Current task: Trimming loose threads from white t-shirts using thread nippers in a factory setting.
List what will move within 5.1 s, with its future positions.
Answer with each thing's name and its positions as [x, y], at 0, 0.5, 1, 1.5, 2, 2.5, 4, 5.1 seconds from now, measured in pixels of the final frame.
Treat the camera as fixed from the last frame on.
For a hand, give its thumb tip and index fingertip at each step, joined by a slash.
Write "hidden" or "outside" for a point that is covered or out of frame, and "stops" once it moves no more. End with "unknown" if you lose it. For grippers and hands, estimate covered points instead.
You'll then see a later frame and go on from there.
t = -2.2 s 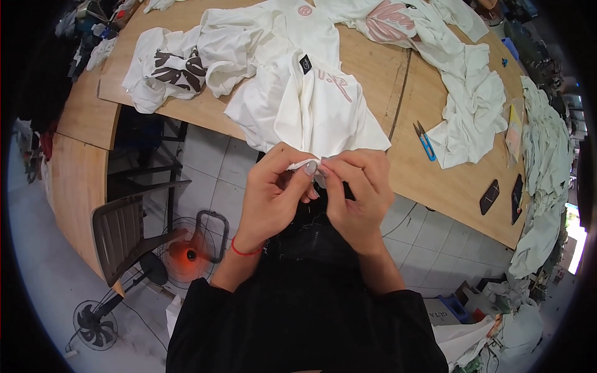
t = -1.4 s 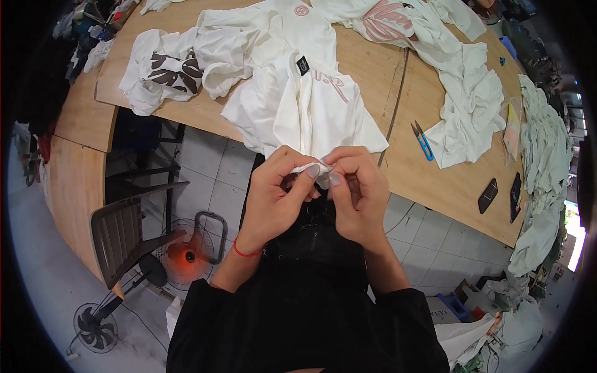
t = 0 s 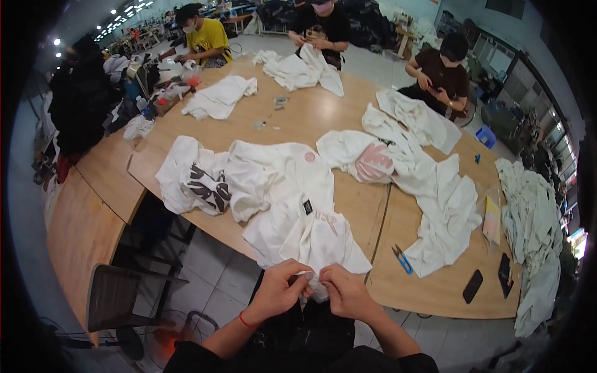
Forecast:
white t-shirt with pink lettering: [306, 242] [306, 243] [302, 238] [302, 242] [305, 240] [311, 254] [308, 243] [307, 243]
left hand: [309, 275]/[313, 274] [297, 243]/[299, 241] [296, 248]/[297, 243] [294, 247]/[296, 242] [288, 241]/[291, 237] [294, 240]/[296, 236] [300, 270]/[305, 269] [306, 281]/[310, 277]
right hand: [328, 282]/[329, 279] [355, 269]/[360, 261] [353, 277]/[361, 261] [352, 275]/[360, 258] [341, 372]/[330, 371] [386, 304]/[385, 301] [339, 276]/[335, 271] [381, 268]/[369, 273]

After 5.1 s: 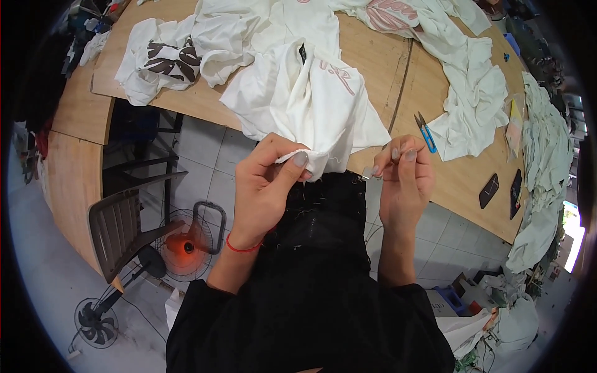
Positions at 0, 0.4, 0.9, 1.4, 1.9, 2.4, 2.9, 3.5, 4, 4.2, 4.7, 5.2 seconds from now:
left hand: [305, 159]/[312, 153] [313, 164]/[321, 158] [272, 141]/[280, 136] [298, 152]/[306, 149] [316, 159]/[322, 156] [314, 160]/[319, 154] [314, 159]/[321, 155] [295, 149]/[305, 146] [314, 164]/[320, 156] [317, 164]/[323, 156] [309, 160]/[314, 155] [309, 158]/[314, 155]
right hand: [413, 147]/[396, 151] [344, 164]/[346, 160] [396, 158]/[394, 154] [336, 156]/[334, 146] [338, 160]/[339, 152] [337, 163]/[341, 159] [346, 170]/[343, 174] [337, 152]/[332, 141] [346, 155]/[346, 141] [339, 160]/[339, 149] [340, 164]/[341, 157] [346, 153]/[345, 144]

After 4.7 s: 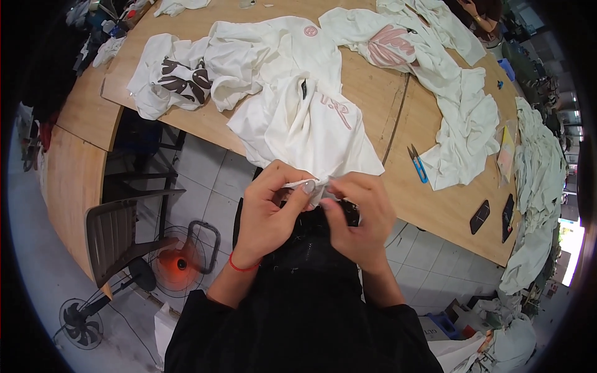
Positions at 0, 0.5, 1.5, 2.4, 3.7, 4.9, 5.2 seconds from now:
white t-shirt with pink lettering: [306, 131] [305, 130] [305, 133] [306, 130] [303, 132] [298, 127] [293, 125]
left hand: [309, 187]/[314, 182] [309, 185]/[314, 182] [314, 190]/[308, 175] [298, 177]/[302, 162] [323, 189]/[327, 184] [318, 180]/[321, 174] [333, 183]/[335, 176]
right hand: [337, 191]/[339, 185] [343, 182]/[343, 173] [337, 198]/[341, 200] [352, 174]/[361, 144] [341, 180]/[341, 179] [355, 172]/[354, 171] [350, 177]/[349, 177]

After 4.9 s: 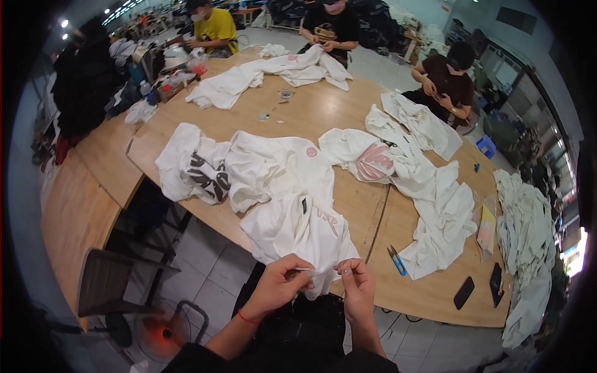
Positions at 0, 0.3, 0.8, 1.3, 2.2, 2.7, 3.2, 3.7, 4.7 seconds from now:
left hand: [312, 275]/[315, 271] [324, 278]/[325, 273] [321, 275]/[323, 271] [364, 302]/[370, 285] outside outside outside [336, 274]/[345, 267] [305, 255]/[309, 246]
right hand: [341, 270]/[340, 269] [337, 274]/[337, 274] [344, 274]/[342, 272] [332, 254]/[332, 251] [332, 251]/[332, 248] [332, 250]/[332, 248] [334, 251]/[334, 248] [329, 251]/[331, 247] [328, 253]/[329, 248]

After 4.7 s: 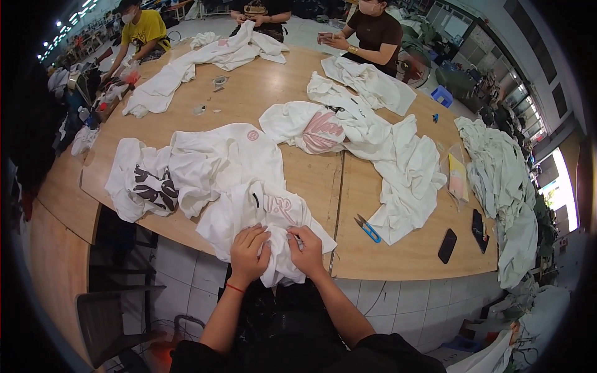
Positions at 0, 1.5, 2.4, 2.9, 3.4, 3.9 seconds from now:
left hand: [266, 245]/[268, 235] [267, 244]/[268, 235] [266, 243]/[264, 237] [267, 252]/[260, 249] [259, 254]/[258, 250] [283, 265]/[281, 256]
right hand: [291, 236]/[290, 231] [292, 235]/[291, 231] [292, 235]/[292, 231] [295, 234]/[296, 232] [297, 232]/[298, 233] [301, 230]/[302, 231]

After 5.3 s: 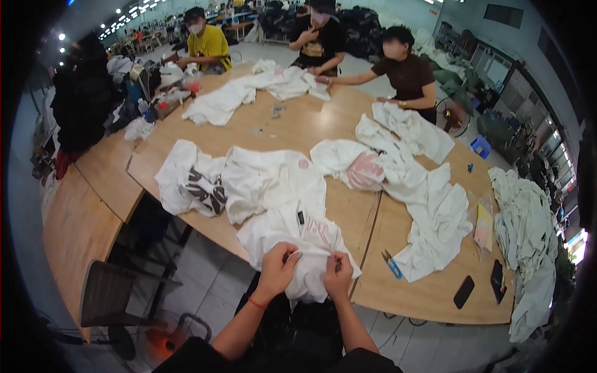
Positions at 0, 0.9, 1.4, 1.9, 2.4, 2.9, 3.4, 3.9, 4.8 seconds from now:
blue thread nippers: [393, 266] [393, 266] [393, 266] [393, 266] [393, 266] [393, 266] [391, 264] [336, 289] [325, 290]
left hand: [298, 257]/[295, 254] [281, 256]/[281, 256] [281, 261]/[281, 259] [307, 279]/[309, 273] [298, 273]/[299, 271] [301, 273]/[303, 271] [298, 268]/[301, 257] [299, 269]/[298, 258] [301, 273]/[298, 261]
right hand: [331, 256]/[332, 257] [318, 262]/[318, 257] [342, 255]/[342, 248] [318, 278]/[323, 275] [314, 278]/[314, 276] [352, 266]/[354, 261] [394, 270]/[395, 263] [336, 289]/[336, 284] [313, 290]/[313, 281]

